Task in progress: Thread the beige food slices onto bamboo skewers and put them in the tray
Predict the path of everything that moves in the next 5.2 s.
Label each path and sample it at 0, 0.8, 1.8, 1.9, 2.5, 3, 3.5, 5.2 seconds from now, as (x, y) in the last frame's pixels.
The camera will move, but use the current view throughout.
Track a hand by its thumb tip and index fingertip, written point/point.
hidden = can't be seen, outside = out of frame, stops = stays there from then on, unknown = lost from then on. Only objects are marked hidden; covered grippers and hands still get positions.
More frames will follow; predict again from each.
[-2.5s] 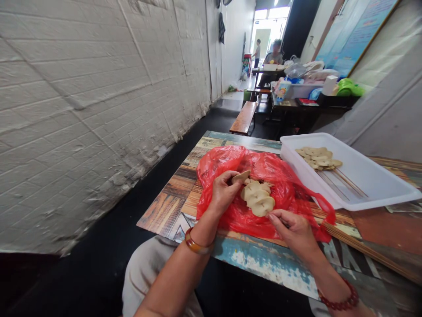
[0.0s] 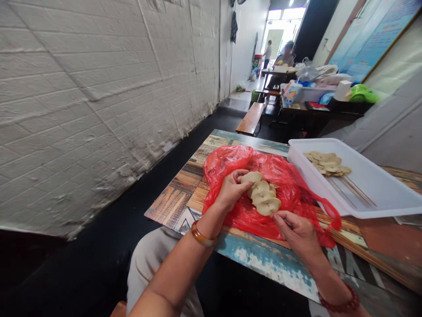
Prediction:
bamboo skewer with beige slices: (266, 202) (263, 199) (262, 199) (262, 199) (261, 197) (261, 196) (261, 194) (254, 175)
beige food slice: (252, 178) (253, 179) (251, 180) (252, 180) (252, 179) (252, 178) (253, 177) (248, 160)
left hand: (256, 183)/(250, 173) (250, 180)/(248, 179) (250, 181)/(248, 181) (251, 181)/(249, 181) (250, 180)/(248, 179) (252, 179)/(249, 181) (248, 172)/(253, 176) (260, 183)/(261, 181)
right hand: (276, 216)/(272, 222) (275, 217)/(271, 219) (275, 217)/(270, 218) (275, 216)/(270, 218) (274, 215)/(270, 219) (273, 215)/(269, 219) (273, 213)/(269, 217) (261, 201)/(255, 205)

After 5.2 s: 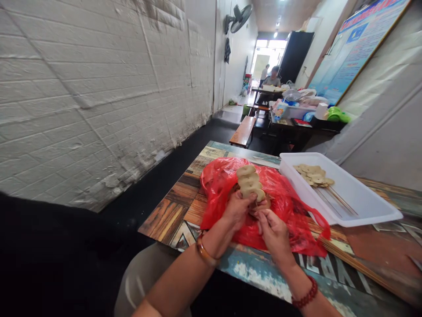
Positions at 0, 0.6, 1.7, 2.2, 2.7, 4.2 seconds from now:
bamboo skewer with beige slices: (252, 188) (252, 191) (249, 195) (251, 195) (244, 198) (256, 193)
beige food slice: (247, 173) (245, 173) (241, 176) (242, 175) (236, 180) (251, 174)
left hand: (259, 195)/(259, 193) (251, 187)/(254, 186) (246, 183)/(248, 185) (250, 185)/(251, 188) (240, 180)/(240, 179) (239, 177)/(248, 185)
right hand: (260, 213)/(254, 217) (259, 213)/(254, 218) (258, 216)/(253, 221) (259, 215)/(254, 220) (254, 219)/(252, 227) (263, 212)/(258, 217)

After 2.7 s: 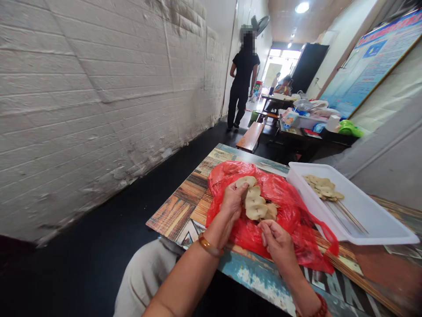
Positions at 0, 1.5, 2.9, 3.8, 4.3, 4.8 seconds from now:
bamboo skewer with beige slices: (254, 202) (265, 198) (360, 176) (334, 177) (329, 185) (330, 189)
beige food slice: (246, 183) (261, 179) (363, 160) (333, 167) (323, 177) hidden
left hand: (251, 183)/(251, 183) (250, 181)/(258, 190) (271, 197)/(268, 191) (270, 196)/(269, 192) (268, 196)/(267, 193) (266, 196)/(265, 192)
right hand: (262, 224)/(259, 232) (272, 218)/(266, 223) (381, 202)/(366, 205) (350, 193)/(346, 196) (344, 200)/(349, 196) (401, 216)/(391, 211)

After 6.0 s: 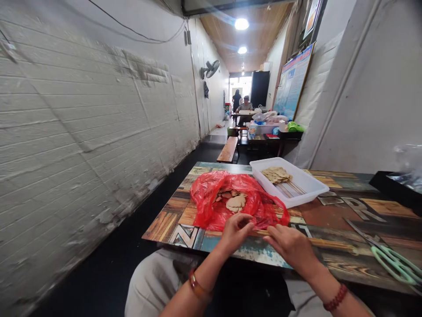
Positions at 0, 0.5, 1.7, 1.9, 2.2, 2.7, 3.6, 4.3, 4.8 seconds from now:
bamboo skewer: hidden (261, 243) (226, 208) (230, 213) (253, 221) (251, 215) (243, 196) (240, 201) (238, 199)
beige food slice: hidden hidden hidden hidden hidden hidden hidden (230, 199) (229, 190)
bundle of bamboo skewers: (309, 241) (307, 244) (335, 241) (328, 233) (323, 240) stops
left hand: (254, 224)/(254, 221) (254, 240)/(253, 246) (215, 212)/(210, 224) (217, 213)/(211, 225) (229, 222)/(226, 231) (232, 206)/(230, 215) (232, 200)/(232, 200) (230, 201)/(230, 200) (228, 188)/(225, 192)
right hand: (268, 235)/(271, 231) (263, 247)/(267, 244) (291, 221)/(295, 226) (293, 220)/(294, 219) (288, 227)/(284, 219) (255, 223)/(248, 217) (248, 197)/(244, 196) (245, 199)/(242, 200) (245, 200)/(241, 199)

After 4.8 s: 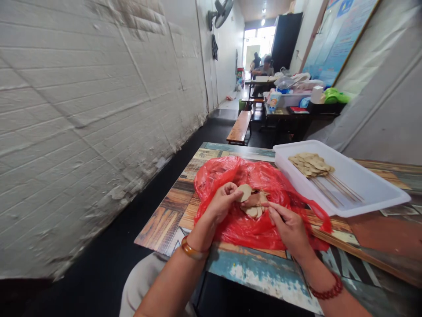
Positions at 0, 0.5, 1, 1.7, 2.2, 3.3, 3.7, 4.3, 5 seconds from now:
left hand: (244, 191)/(238, 193) (245, 195)/(242, 188) (245, 195)/(242, 188) (245, 195)/(242, 188) (243, 194)/(246, 194) (244, 194)/(243, 190) (245, 196)/(243, 191) (248, 198)/(244, 192) (245, 194)/(243, 200)
right hand: (268, 208)/(261, 203) (258, 218)/(251, 206) unknown

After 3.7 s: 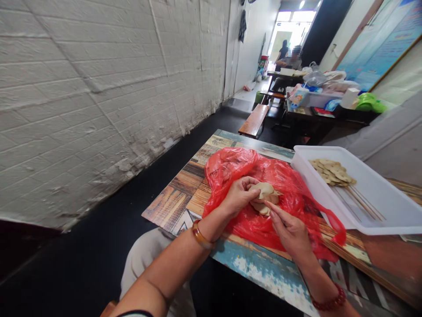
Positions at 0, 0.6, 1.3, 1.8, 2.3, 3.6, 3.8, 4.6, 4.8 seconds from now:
left hand: (264, 191)/(260, 186) (267, 194)/(262, 187) (265, 189)/(260, 195) (265, 191)/(259, 191) (267, 191)/(261, 191) (265, 192)/(261, 197) (266, 193)/(261, 198) (267, 191)/(264, 195) (268, 192)/(262, 197)
right hand: (271, 213)/(264, 202) (272, 213)/(264, 203) (272, 213)/(264, 202) (272, 213)/(264, 201) (273, 213)/(265, 201) (272, 212)/(265, 206) (273, 212)/(266, 211) (271, 211)/(265, 214) (270, 212)/(265, 215)

